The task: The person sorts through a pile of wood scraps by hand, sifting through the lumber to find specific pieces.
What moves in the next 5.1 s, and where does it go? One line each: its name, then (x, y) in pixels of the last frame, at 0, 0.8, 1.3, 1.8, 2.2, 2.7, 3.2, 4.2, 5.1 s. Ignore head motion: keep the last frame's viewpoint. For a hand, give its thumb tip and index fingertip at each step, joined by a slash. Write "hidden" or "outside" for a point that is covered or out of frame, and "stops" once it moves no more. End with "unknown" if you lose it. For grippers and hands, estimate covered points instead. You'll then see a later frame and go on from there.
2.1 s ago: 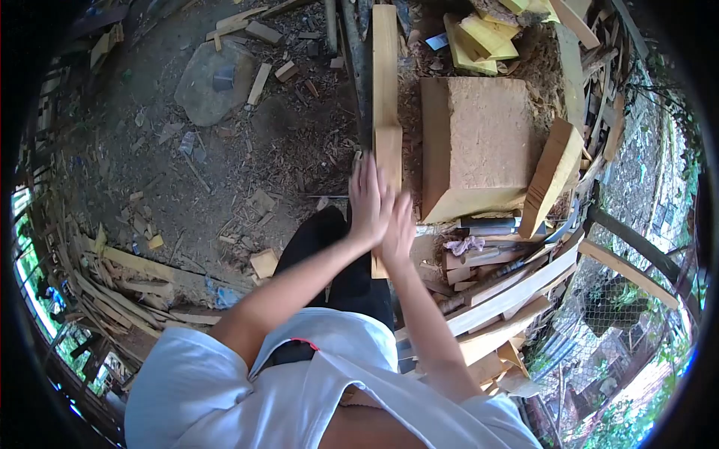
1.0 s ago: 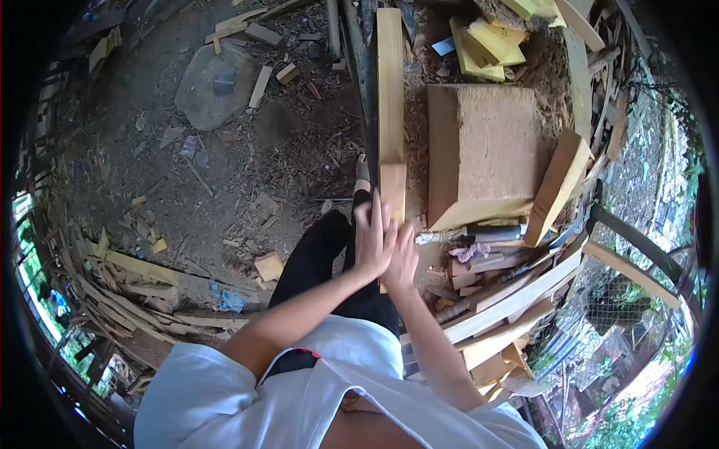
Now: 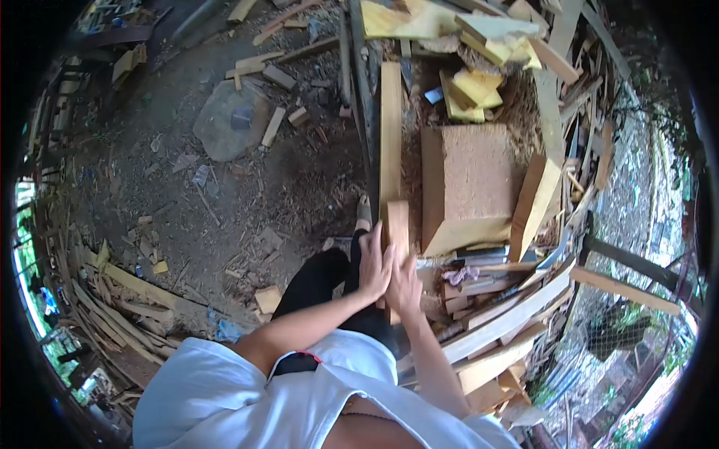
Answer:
short reddish wooden sanding block: (397, 255) (424, 264) (401, 251) (385, 141) (393, 142) (395, 195) (394, 110) (397, 109) (392, 114)
left hand: (396, 248)/(377, 222) (393, 222)/(384, 202) (382, 222)/(367, 204) (388, 128)/(373, 113) (393, 125)/(375, 111) (394, 189)/(378, 165) (397, 83)/(378, 72) (399, 86)/(387, 77) (392, 89)/(375, 74)
right hand: (387, 273)/(393, 245) (401, 285)/(430, 262) (387, 266)/(400, 238) (379, 156)/(387, 131) (378, 157)/(390, 135) (384, 216)/(390, 188) (383, 113)/(392, 98) (387, 112)/(395, 96) (383, 117)/(388, 94)

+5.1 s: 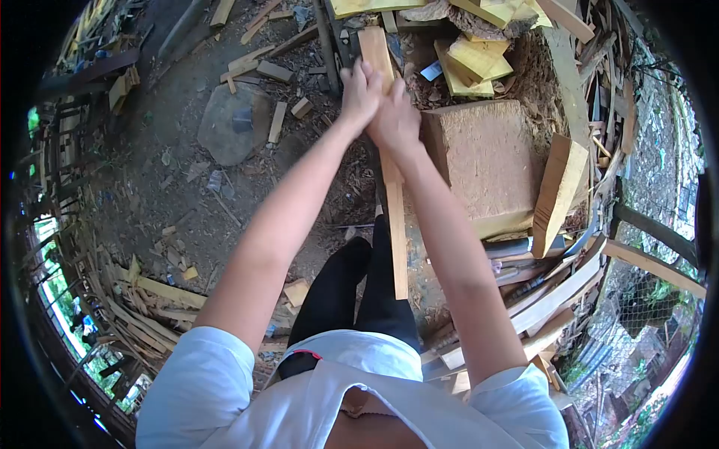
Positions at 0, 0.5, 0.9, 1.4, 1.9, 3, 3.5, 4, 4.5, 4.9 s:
short reddish wooden sanding block: (384, 101) (401, 200) (399, 187) (382, 90) (407, 239) (401, 250) (387, 98) (398, 197) (387, 153) (381, 85)
left hand: (379, 73)/(359, 58) (403, 193)/(384, 169) (399, 182)/(376, 154) (378, 60)/(372, 60) (405, 240)/(384, 212) (400, 249)/(380, 220) (380, 65)/(365, 52) (392, 185)/(379, 162) (379, 126)/(366, 108) (378, 56)/(370, 56)
right hand: (373, 107)/(375, 80) (399, 226)/(401, 196) (395, 212)/(393, 180) (377, 97)/(379, 68) (400, 263)/(398, 234) (394, 267)/(394, 240) (376, 105)/(379, 78) (388, 222)/(394, 192) (380, 168)/(378, 142) (373, 92)/(380, 71)

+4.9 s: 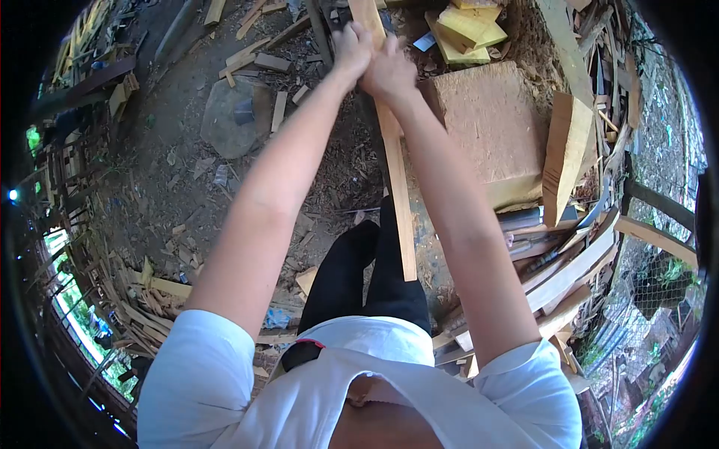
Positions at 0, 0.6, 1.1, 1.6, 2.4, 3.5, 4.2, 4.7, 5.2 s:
short reddish wooden sanding block: (374, 58) (404, 192) (372, 48) (404, 195) (434, 226) (407, 204) (381, 88) (411, 205) (384, 67)
long narrow wooden plank: (393, 146) (393, 146) (393, 146) (393, 146) (396, 167) (393, 153) stops
left hand: (368, 30)/(361, 31) (401, 183)/(378, 156) (364, 20)/(358, 24) (404, 193)/(378, 165) (405, 226)/(398, 197) (404, 201)/(382, 179) (380, 72)/(363, 64) (409, 210)/(390, 185) (378, 32)/(353, 24)
right hand: (367, 67)/(372, 45) (399, 213)/(396, 181) (366, 58)/(368, 40) (406, 218)/(400, 186) (421, 260)/(438, 219) (398, 228)/(400, 198) (371, 100)/(370, 65) (401, 227)/(403, 197) (365, 71)/(378, 46)

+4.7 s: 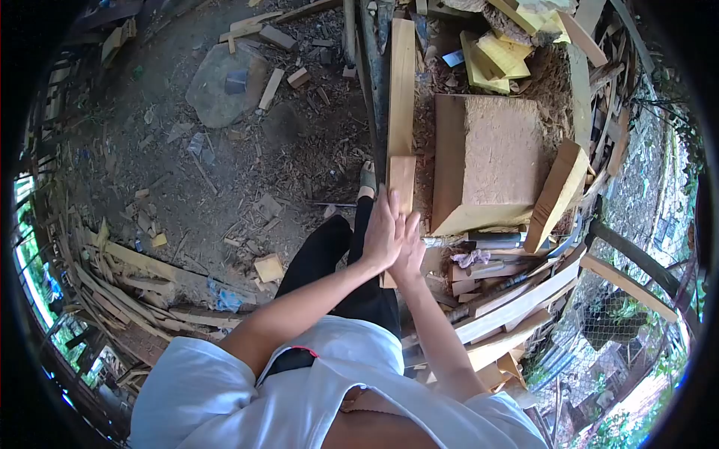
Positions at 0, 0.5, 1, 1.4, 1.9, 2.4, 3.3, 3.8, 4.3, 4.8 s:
short reddish wooden sanding block: (400, 210) (405, 71) (393, 229) (390, 88) (393, 174) (431, 299) (441, 297) stops
long narrow wooden plank: (400, 144) (400, 144) (400, 144) (400, 144) (400, 144) (402, 179) (382, 242) (395, 301) (479, 374) (503, 339)
left hand: (403, 216)/(388, 188) (414, 36)/(390, 21) (403, 237)/(382, 207) (412, 70)/(386, 48) (413, 172)/(389, 140) (405, 218)/(387, 183) (388, 246)/(387, 235) (354, 333)/(359, 314) (424, 347)/(428, 334) (464, 294)/(464, 287)
right hand: (390, 231)/(398, 202) (391, 70)/(410, 49) (387, 256)/(389, 225) (388, 98)/(404, 80) (391, 196)/(404, 173) (421, 318)/(453, 303) (355, 311)/(388, 306) (307, 343)/(343, 358) (401, 380)/(420, 398) (424, 364)/(445, 375)

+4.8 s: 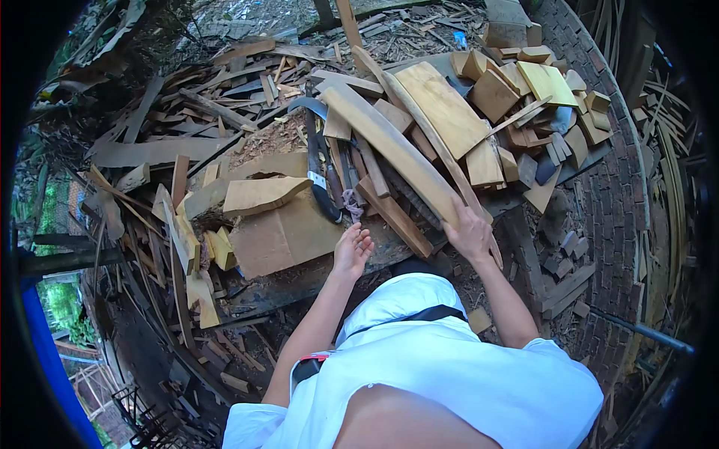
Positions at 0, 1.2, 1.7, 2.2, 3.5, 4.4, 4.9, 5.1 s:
short reddish wooden sanding block: (395, 217) (395, 217) (395, 217) (395, 217) (395, 217) (395, 217) (387, 198) (363, 229)
wide tapered pale wooden board: (435, 140) (445, 160) (451, 168) (342, 222) (315, 288) (319, 283) (326, 286) (325, 288)
left hand: (356, 229)/(358, 224) (357, 225)/(359, 221) (365, 213)/(365, 208) (321, 247)/(326, 230) (329, 298)/(335, 294) (323, 294)/(327, 292) (350, 282)/(353, 278) (353, 280)/(354, 275)
right hand: (447, 225)/(455, 195) (461, 178)/(464, 170) (475, 205)/(474, 192) (433, 261)/(425, 254) (376, 288)/(371, 269) (368, 250)/(358, 243) (393, 222)/(403, 200) (382, 243)/(376, 220)

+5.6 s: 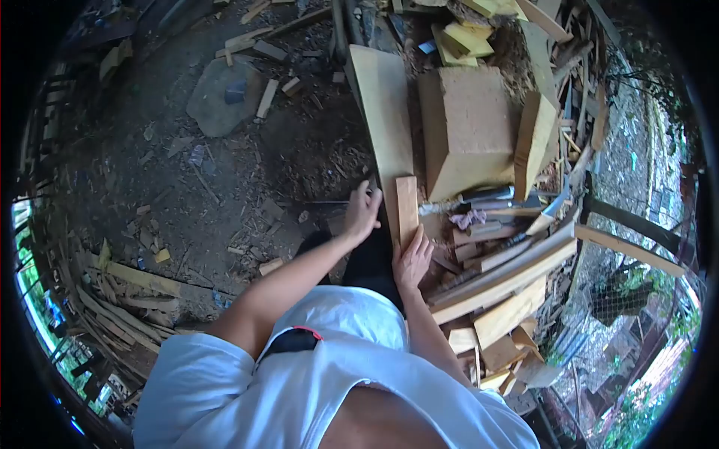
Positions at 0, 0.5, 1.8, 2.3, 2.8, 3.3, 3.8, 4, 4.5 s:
short reddish wooden sanding block: (408, 222) (392, 120) (382, 88) (401, 217) (372, 90) (411, 243) (389, 137) (388, 138) (415, 191)
wide tapered pale wooden board: (391, 146) (391, 146) (391, 146) (391, 146) (391, 146) (391, 146) (391, 146) (373, 62) (386, 138)
left hand: (380, 191)/(368, 184) (384, 102)/(358, 82) (364, 41)/(351, 33) (396, 213)/(381, 190) (357, 40)/(344, 34) (407, 241)/(396, 215) (382, 116)/(369, 92) (372, 81)/(358, 74) (390, 192)/(388, 189)
right hand: (400, 243)/(424, 225) (387, 143)/(390, 108) (372, 80)/(376, 50) (398, 245)/(401, 217) (363, 87)/(371, 59) (406, 263)/(412, 240) (382, 154)/(388, 119) (381, 153)/(392, 118) (406, 219)/(421, 188)

